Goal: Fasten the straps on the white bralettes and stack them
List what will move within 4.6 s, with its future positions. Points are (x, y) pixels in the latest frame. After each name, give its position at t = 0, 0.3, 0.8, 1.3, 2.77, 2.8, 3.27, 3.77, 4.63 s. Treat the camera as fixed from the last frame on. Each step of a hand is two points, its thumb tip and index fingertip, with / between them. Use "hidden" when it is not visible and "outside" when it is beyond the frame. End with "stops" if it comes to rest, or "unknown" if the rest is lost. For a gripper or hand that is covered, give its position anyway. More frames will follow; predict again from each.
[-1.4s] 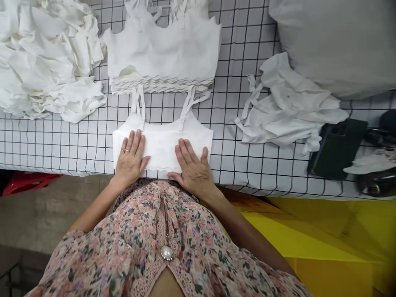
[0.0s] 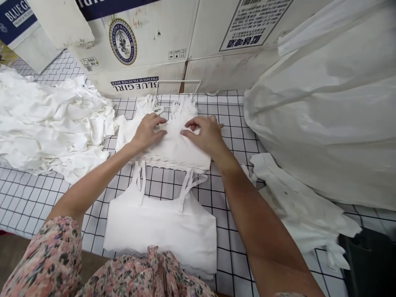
left hand: (163, 131)/(166, 125) (167, 134)/(170, 130) (177, 133)/(176, 132) (143, 141)/(138, 127) (125, 155)/(129, 153) (125, 155)/(128, 153) (144, 139)/(146, 129) (145, 143)/(143, 127) (145, 141)/(139, 120)
right hand: (180, 132)/(185, 129) (186, 132)/(189, 134) (184, 133)/(186, 137) (186, 133)/(189, 136) (187, 134)/(189, 132) (187, 134)/(189, 132) (185, 138)/(185, 140) (187, 136)/(189, 137) unknown

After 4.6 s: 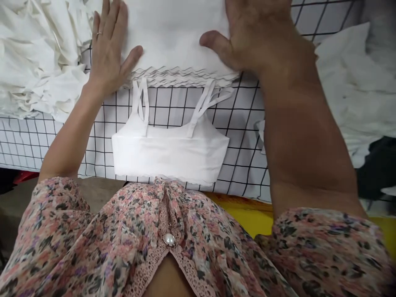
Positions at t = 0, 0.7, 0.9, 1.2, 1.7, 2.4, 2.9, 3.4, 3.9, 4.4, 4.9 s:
white bralette with thin straps: (168, 155) (168, 155) (168, 155) (168, 155) (178, 155) (180, 156) (180, 156) (176, 156) (169, 156) (167, 156) (153, 152)
left hand: (136, 53)/(119, 4) (158, 167)/(169, 152) (157, 166)/(164, 151) (156, 166)/(165, 150) (168, 157)/(181, 149) (188, 144)/(184, 141) (190, 143)/(186, 142) (155, 143)/(151, 133) (128, 150)/(117, 141) (119, 148)/(115, 150) (117, 146)/(113, 144)

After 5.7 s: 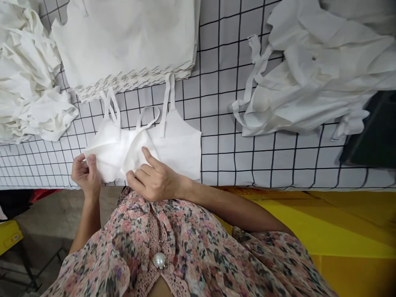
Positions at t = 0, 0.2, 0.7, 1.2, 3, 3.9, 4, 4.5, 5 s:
white bralette with thin straps: (119, 153) (90, 158) (23, 173) (60, 172) outside stops
white bralette with thin straps: (319, 70) (319, 70) (319, 70) (319, 70) (284, 65) hidden hidden (128, 66) (159, 89)
white bralette with a brownish stain: hidden hidden hidden hidden hidden hidden hidden (310, 88) (353, 97)
left hand: (93, 155)/(89, 157) (64, 161)/(58, 167) outside (27, 168)/(23, 171) (67, 145)/(56, 127) unknown
right hand: (129, 179)/(129, 176) (104, 188)/(105, 186) (38, 166)/(33, 165) (80, 160)/(74, 162) (340, 64)/(333, 60) unknown

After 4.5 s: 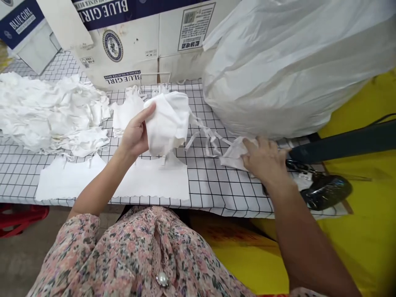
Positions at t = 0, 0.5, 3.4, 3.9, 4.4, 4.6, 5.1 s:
white bralette with thin straps: (167, 122) (181, 130) hidden hidden (153, 151) (155, 159) (156, 174)
white bralette with a brownish stain: (243, 154) (257, 161) stops
left hand: (154, 102)/(168, 99) (160, 109)/(166, 113) unknown

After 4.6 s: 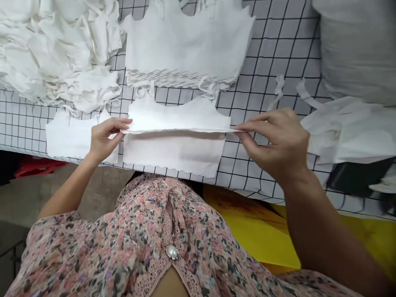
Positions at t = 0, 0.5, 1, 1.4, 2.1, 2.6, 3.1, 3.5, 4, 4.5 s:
white bralette with thin straps: (178, 120) (176, 140) (173, 146) (174, 147) (171, 152) (173, 152) (173, 150) (170, 148) (176, 152) (177, 151)
left hand: (126, 133)/(128, 133) (124, 153)/(129, 154) (124, 159)/(129, 160) (125, 156)/(136, 153) (148, 144)/(151, 128) (153, 147)/(153, 130) (152, 146)/(153, 129) (141, 126)/(141, 114) (142, 112)/(144, 112) (145, 114)/(148, 115)
right hand: (234, 130)/(232, 131) (225, 162)/(219, 162) (216, 172)/(209, 170) (200, 178)/(201, 160) (170, 115)/(166, 112) (135, 79)/(138, 85) (141, 18)/(149, 21) (149, 33)/(151, 26) (148, 105)/(138, 108) (173, 92)/(187, 81)

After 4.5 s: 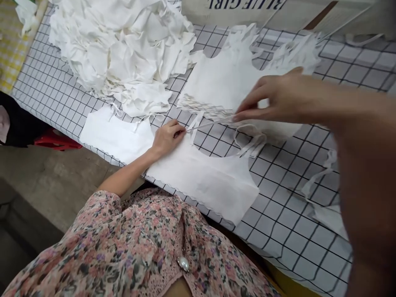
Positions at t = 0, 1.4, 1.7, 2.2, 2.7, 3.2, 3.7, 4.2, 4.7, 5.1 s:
left hand: (183, 131)/(184, 133) (210, 135)/(205, 140) (203, 124)/(195, 125) (209, 128)/(194, 126) (189, 156)/(190, 151) (192, 160)/(189, 160) stops
right hand: (225, 124)/(241, 117) (199, 137)/(190, 126) (203, 117)/(200, 125) (196, 129)/(193, 128) (212, 147)/(212, 151) (197, 156)/(197, 160) (193, 159)/(194, 161) (193, 160)/(195, 162) (195, 160)/(195, 163) (198, 161)/(198, 166)

